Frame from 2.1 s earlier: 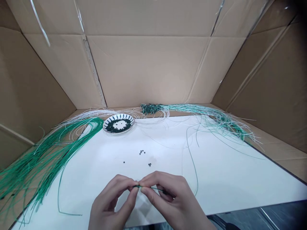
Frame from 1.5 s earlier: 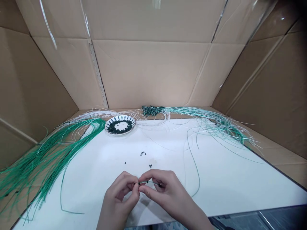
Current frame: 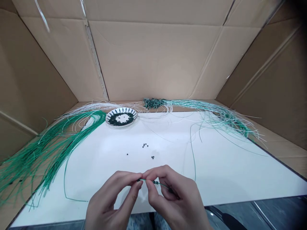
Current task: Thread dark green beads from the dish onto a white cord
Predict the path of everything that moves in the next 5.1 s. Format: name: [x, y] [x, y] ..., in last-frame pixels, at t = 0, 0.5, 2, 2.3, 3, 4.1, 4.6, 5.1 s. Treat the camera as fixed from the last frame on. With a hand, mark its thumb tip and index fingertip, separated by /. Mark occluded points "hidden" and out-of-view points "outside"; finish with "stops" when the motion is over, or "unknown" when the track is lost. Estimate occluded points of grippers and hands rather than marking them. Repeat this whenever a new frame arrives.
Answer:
green and white cord strung with dark green beads: [156, 183] [156, 184] [152, 174] [155, 171] [155, 177] [154, 181] [158, 180] [170, 179]
right hand: [149, 184]/[142, 183] [148, 185]/[144, 184] [142, 175]/[141, 180] [145, 173]/[145, 177] [146, 179]/[143, 180] [143, 183]/[140, 186] [148, 183]/[144, 184] [163, 180]/[163, 183]

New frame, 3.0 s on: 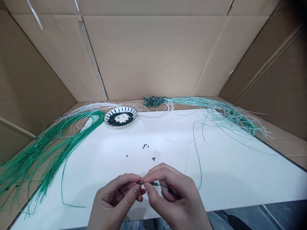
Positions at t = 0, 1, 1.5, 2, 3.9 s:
green and white cord strung with dark green beads: [156, 184] [155, 189] [159, 187] [172, 184] [160, 190]
small bunch of dark green beads: [154, 159] [154, 159] [154, 159] [154, 159] [140, 188]
left hand: [147, 183]/[140, 180] [144, 187]/[140, 189] unknown
right hand: [146, 186]/[142, 187] [143, 191]/[139, 194] [148, 190]/[143, 191] [164, 186]/[165, 189] [148, 195]/[145, 195]

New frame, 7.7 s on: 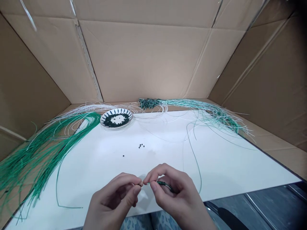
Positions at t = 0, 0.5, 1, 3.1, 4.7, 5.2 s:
green and white cord strung with dark green beads: [162, 183] [156, 189] [155, 193] [161, 197] [161, 188] [160, 184]
small bunch of dark green beads: hidden hidden [135, 189] [143, 193] [145, 191] hidden
right hand: [147, 185]/[146, 188] [144, 191]/[144, 192] [143, 193]/[141, 197] [153, 200]/[148, 200] [143, 193]/[140, 197] [143, 186]/[141, 192]

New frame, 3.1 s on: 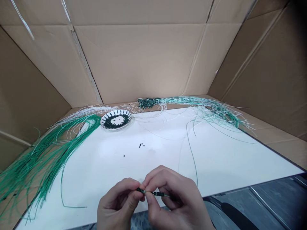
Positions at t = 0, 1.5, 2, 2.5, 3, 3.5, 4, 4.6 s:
green and white cord strung with dark green beads: [158, 194] [159, 186] [158, 182] [150, 177] [148, 178] [149, 178] [147, 183] [148, 180]
right hand: [151, 197]/[146, 197] [141, 191]/[139, 195] [142, 184]/[140, 190] [154, 178]/[152, 178] [144, 181]/[148, 180] [151, 185]/[154, 185] [154, 188]/[153, 191] [140, 185]/[137, 181]

